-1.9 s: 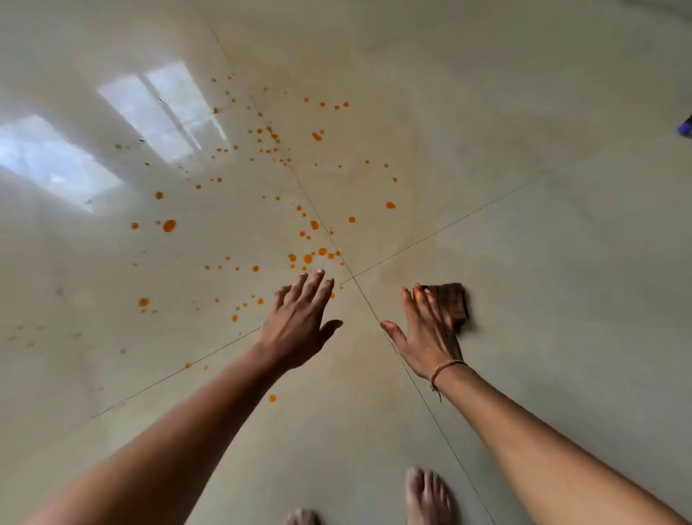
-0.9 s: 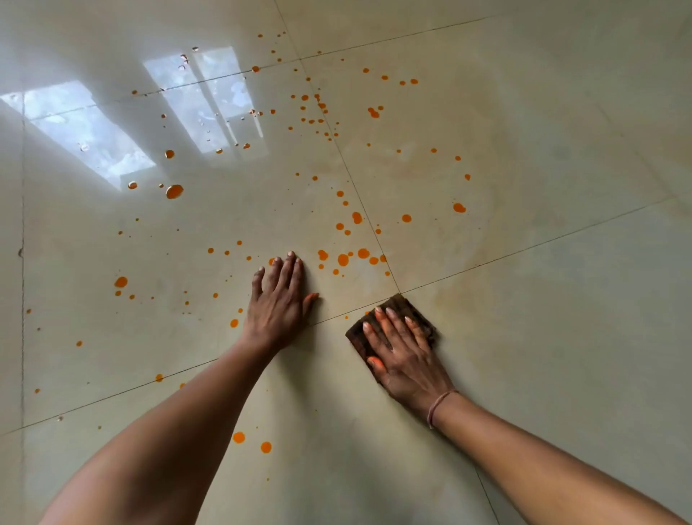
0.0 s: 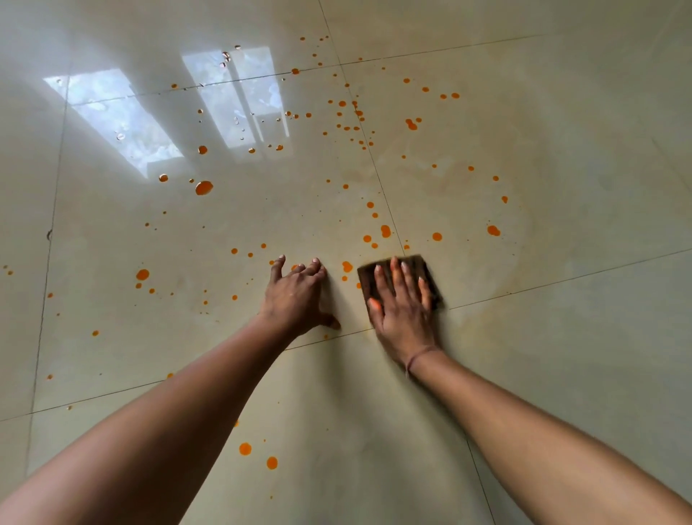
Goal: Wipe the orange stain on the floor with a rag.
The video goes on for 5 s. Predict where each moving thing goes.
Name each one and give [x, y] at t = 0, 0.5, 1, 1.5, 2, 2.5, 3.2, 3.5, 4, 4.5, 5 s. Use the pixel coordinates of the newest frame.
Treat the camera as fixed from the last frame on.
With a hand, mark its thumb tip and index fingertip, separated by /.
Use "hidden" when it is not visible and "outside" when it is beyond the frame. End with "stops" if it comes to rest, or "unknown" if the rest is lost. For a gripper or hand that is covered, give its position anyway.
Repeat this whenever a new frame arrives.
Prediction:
dark brown folded rag: [397, 290] [386, 321] [372, 291] [366, 274] [379, 327] [322, 332] [307, 350] [287, 357] [272, 341] [272, 347] [329, 432]
left hand: [341, 322]/[325, 260] [336, 325]/[324, 264] [329, 328]/[324, 262] [328, 326]/[324, 262] [326, 326]/[322, 261] [276, 348]/[241, 298] [253, 397]/[207, 329] [253, 397]/[204, 329] [253, 397]/[204, 329] [251, 393]/[206, 337] [249, 394]/[205, 344]
right hand: [374, 297]/[383, 267] [365, 343]/[368, 306] [347, 302]/[352, 270] [343, 283]/[351, 253] [368, 354]/[353, 319] [324, 357]/[300, 331] [301, 380]/[285, 345] [277, 390]/[265, 352] [260, 369]/[249, 330] [262, 371]/[254, 332] [324, 475]/[301, 432]

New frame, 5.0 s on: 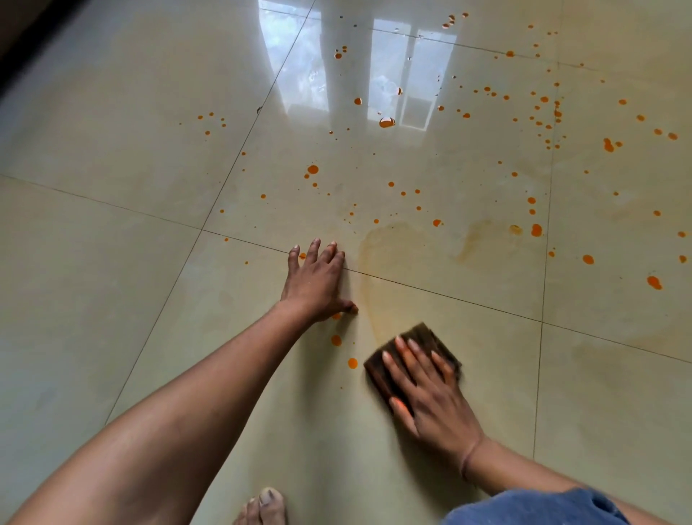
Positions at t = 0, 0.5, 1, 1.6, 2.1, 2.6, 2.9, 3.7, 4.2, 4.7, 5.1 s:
dark brown folded rag: [413, 367] [363, 356] [325, 313] [283, 402] [192, 426] [240, 356] [284, 294] [248, 238] [229, 250] [243, 246] [256, 237]
left hand: [359, 301]/[341, 245] [290, 333]/[255, 276] [275, 332]/[251, 276] [177, 386]/[138, 355] [127, 417]/[103, 384] [168, 382]/[141, 347] [223, 338]/[186, 297] [195, 294]/[159, 229] [197, 290]/[158, 228] [195, 293]/[157, 228] [200, 276]/[164, 204]
right hand: [393, 398]/[387, 354] [348, 390]/[337, 348] [309, 343]/[302, 308] [284, 443]/[254, 417] [193, 466]/[166, 445] [229, 390]/[218, 354] [266, 317]/[265, 281] [236, 264]/[230, 235] [210, 278]/[206, 246] [227, 272]/[226, 239] [240, 260]/[241, 228]

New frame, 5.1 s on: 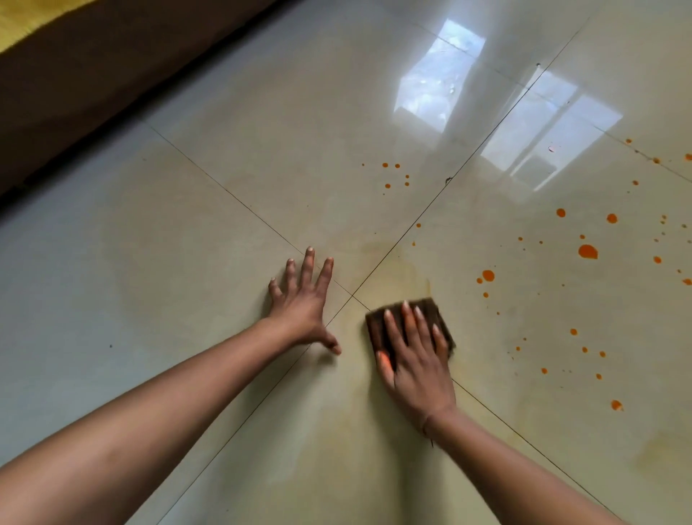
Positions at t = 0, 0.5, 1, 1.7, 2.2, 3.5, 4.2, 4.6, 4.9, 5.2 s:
dark brown folded rag: [409, 333] [418, 260] [405, 232] [394, 211] [389, 184] [455, 279] [497, 300] [493, 303] [536, 321] [559, 291]
left hand: [339, 353]/[327, 257] [352, 314]/[326, 225] [354, 313]/[327, 221] [348, 212]/[333, 187] [341, 212]/[331, 188] [409, 250]/[398, 214] [429, 271]/[400, 214] [427, 271]/[399, 214] [441, 280]/[442, 234] [469, 302]/[468, 263]
right hand: [384, 353]/[393, 313] [391, 271]/[401, 237] [380, 241]/[391, 209] [373, 225]/[378, 197] [370, 199]/[374, 172] [432, 288]/[444, 258] [471, 303]/[484, 272] [473, 322]/[472, 285] [513, 343]/[512, 302] [530, 302]/[537, 270]

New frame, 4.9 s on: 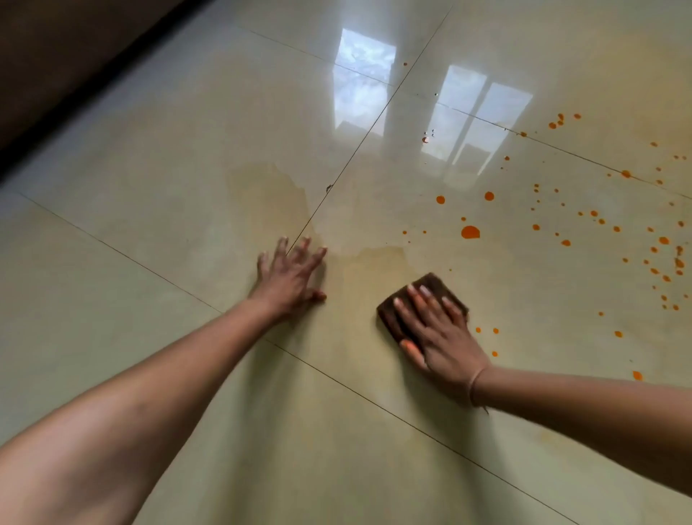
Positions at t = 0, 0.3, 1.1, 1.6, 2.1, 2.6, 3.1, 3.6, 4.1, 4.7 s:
dark brown folded rag: [423, 312] [445, 276] [395, 289] [388, 261] [392, 239] [368, 325] [340, 263] [427, 285] [473, 357] [520, 369]
left hand: [329, 289]/[324, 243] [360, 306]/[355, 266] [343, 326]/[335, 257] [347, 334]/[341, 246] [337, 322]/[315, 244] [323, 329]/[309, 246] [305, 333]/[276, 258] [348, 342]/[338, 258] [418, 361]/[423, 270] [419, 362]/[425, 270]
right hand: [405, 338]/[399, 297] [419, 293]/[424, 260] [388, 319]/[373, 285] [371, 288]/[363, 255] [369, 260]/[369, 231] [364, 368]/[341, 331] [323, 295]/[316, 264] [408, 313]/[403, 276] [452, 392]/[445, 345] [487, 377]/[507, 341]

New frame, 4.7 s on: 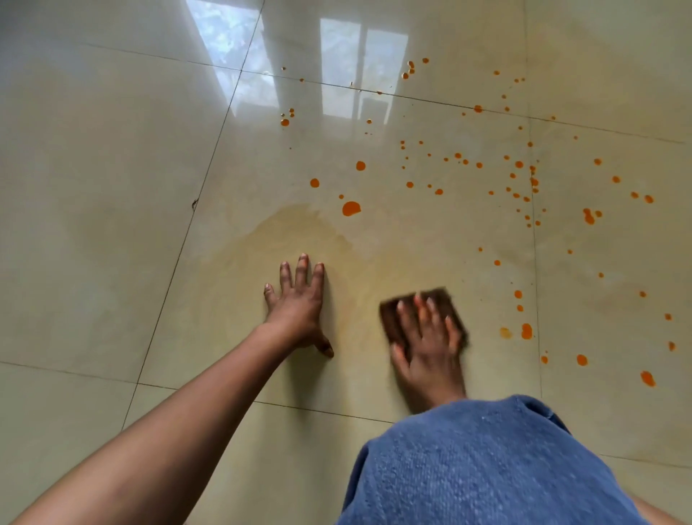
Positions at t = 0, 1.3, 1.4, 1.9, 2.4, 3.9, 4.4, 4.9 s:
dark brown folded rag: [423, 325] [510, 275] [502, 280] [490, 321] [566, 320] [666, 320] [620, 315] [555, 235]
left hand: [332, 352]/[315, 261] [411, 360]/[424, 274] [410, 361]/[424, 274] [411, 361]/[424, 273] [444, 359]/[447, 271] [520, 356]/[566, 282] [524, 351]/[533, 266] [447, 313]/[459, 230]
right hand: [396, 343]/[407, 302] [477, 279]/[496, 248] [469, 285]/[488, 254] [461, 340]/[467, 299] [535, 321]/[555, 295] [630, 312]/[657, 297] [592, 317]/[605, 288] [523, 239]/[540, 215]

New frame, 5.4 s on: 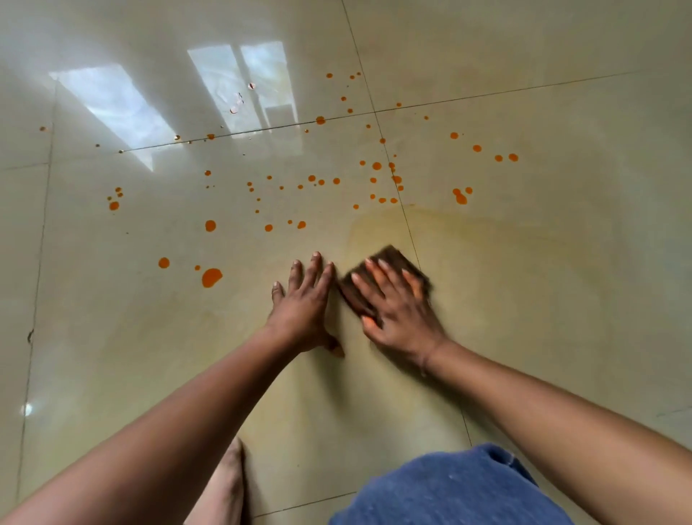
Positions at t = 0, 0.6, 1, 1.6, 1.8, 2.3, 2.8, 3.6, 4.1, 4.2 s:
dark brown folded rag: [384, 284] [380, 277] [310, 333] [244, 286] [244, 320] [198, 303] [183, 293] [152, 250] [129, 208] [114, 182]
left hand: [340, 353]/[326, 259] [335, 353]/[311, 277] [207, 396]/[175, 319] [141, 349]/[137, 259] [125, 343]/[105, 248] [128, 339]/[101, 251] [128, 336]/[100, 246] [100, 286]/[43, 216] stops
right hand: [364, 320]/[356, 277] [348, 298]/[355, 257] [288, 383]/[281, 338] [232, 329]/[227, 292] [241, 362]/[221, 325] [185, 343]/[177, 300] [171, 335]/[162, 291] [143, 289]/[129, 249] [113, 240]/[110, 203] [94, 211]/[94, 173]

